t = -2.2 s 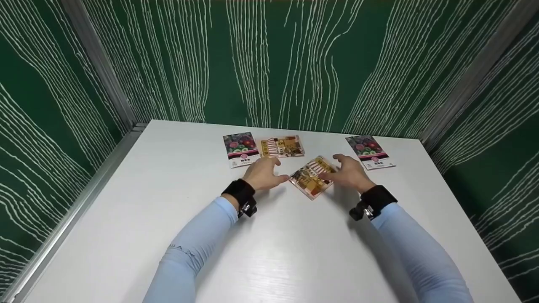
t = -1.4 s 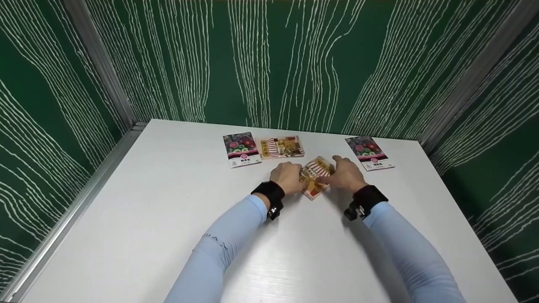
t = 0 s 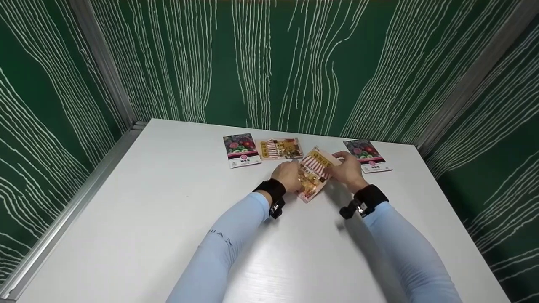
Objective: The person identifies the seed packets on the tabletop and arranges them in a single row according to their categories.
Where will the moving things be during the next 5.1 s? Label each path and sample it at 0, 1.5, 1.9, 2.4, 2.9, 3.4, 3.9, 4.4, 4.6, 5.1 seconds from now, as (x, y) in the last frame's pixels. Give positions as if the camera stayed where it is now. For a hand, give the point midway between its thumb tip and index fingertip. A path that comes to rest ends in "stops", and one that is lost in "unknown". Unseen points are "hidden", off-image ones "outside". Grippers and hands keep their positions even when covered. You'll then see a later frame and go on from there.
yellow seed packet with striped awning: (314, 173) (296, 171) (287, 168) (280, 168) (267, 173) (246, 174) (232, 180) (221, 189) (218, 192) (218, 196)
left hand: (312, 178) (295, 165) (285, 164) (277, 161) (265, 161) (245, 163) (227, 171) (213, 180) (211, 183) (208, 189)
right hand: (339, 163) (319, 162) (307, 172) (301, 171) (292, 176) (272, 176) (255, 179) (242, 191) (239, 194) (235, 195)

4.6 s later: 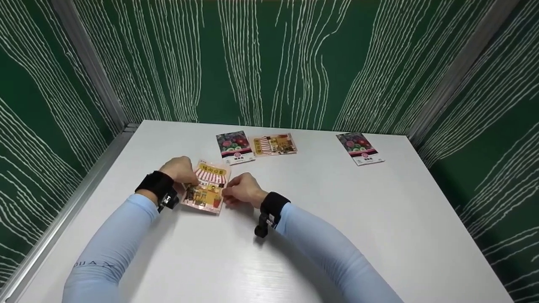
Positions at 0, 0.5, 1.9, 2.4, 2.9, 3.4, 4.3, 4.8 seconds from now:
left hand: (205, 182) (202, 188) (211, 179) (230, 174) (247, 167) (266, 155) (284, 151) (289, 156)
right hand: (234, 191) (230, 193) (241, 182) (249, 171) (260, 162) (273, 153) (303, 139) (310, 142)

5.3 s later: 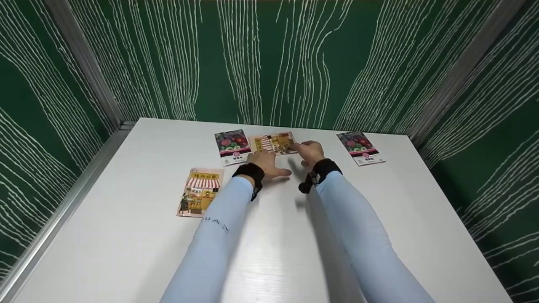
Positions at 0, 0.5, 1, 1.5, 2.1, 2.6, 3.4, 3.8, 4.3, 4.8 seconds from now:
yellow seed packet with striped awning: (273, 144) (279, 148) (283, 149) (285, 144) (280, 140) (276, 136) (270, 147) (270, 153) (261, 166) (253, 175)
left hand: (293, 165) (296, 173) (293, 158) (285, 152) (288, 147) (282, 144) (273, 149) (269, 155) (257, 166) (249, 175)
right hand: (308, 144) (311, 144) (313, 150) (312, 148) (299, 148) (289, 153) (301, 144) (296, 148) (285, 161) (278, 170)

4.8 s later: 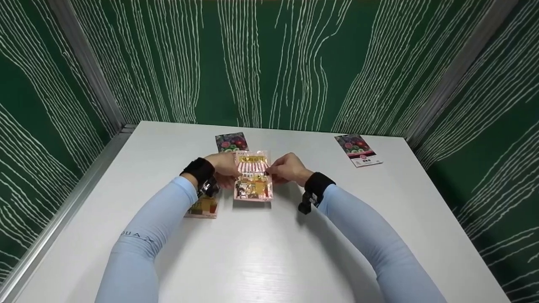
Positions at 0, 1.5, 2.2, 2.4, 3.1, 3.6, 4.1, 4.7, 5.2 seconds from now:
yellow seed packet with striped awning: (253, 176) (243, 199) stops
dark floral seed packet: (232, 145) (232, 145) (232, 145) (232, 145) (232, 145) (237, 146) (238, 146) (240, 146) (243, 144)
left hand: (249, 176) (238, 196) (234, 193) (234, 192) (239, 166) (242, 150) unknown
right hand: (277, 171) (272, 194) (271, 192) (271, 191) (270, 175) (273, 146) (264, 137) (260, 141) (262, 144)

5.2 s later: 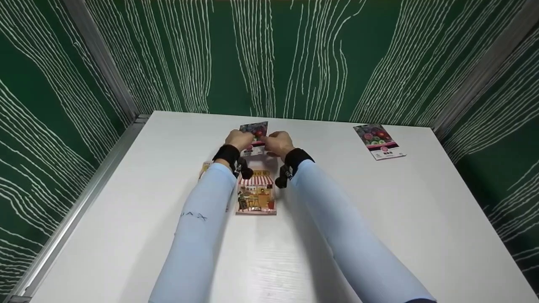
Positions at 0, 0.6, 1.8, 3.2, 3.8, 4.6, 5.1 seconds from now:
dark floral seed packet: (255, 138) (254, 136) (276, 140) (293, 169) (296, 183) (299, 190) (299, 189)
left hand: (260, 138) (258, 139) (278, 141) (293, 167) (295, 173) (297, 180) (298, 178)
right hand: (276, 136) (276, 142) (293, 135) (311, 170) (313, 182) (318, 189) (321, 189)

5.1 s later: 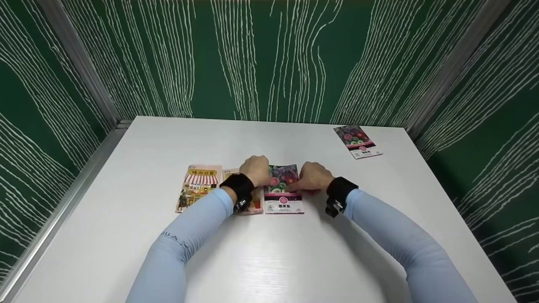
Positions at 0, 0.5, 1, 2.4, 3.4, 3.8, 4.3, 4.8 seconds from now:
right hand: (305, 188) (304, 187) (303, 178) (355, 141) (362, 157) (371, 152) (374, 152) (373, 155)

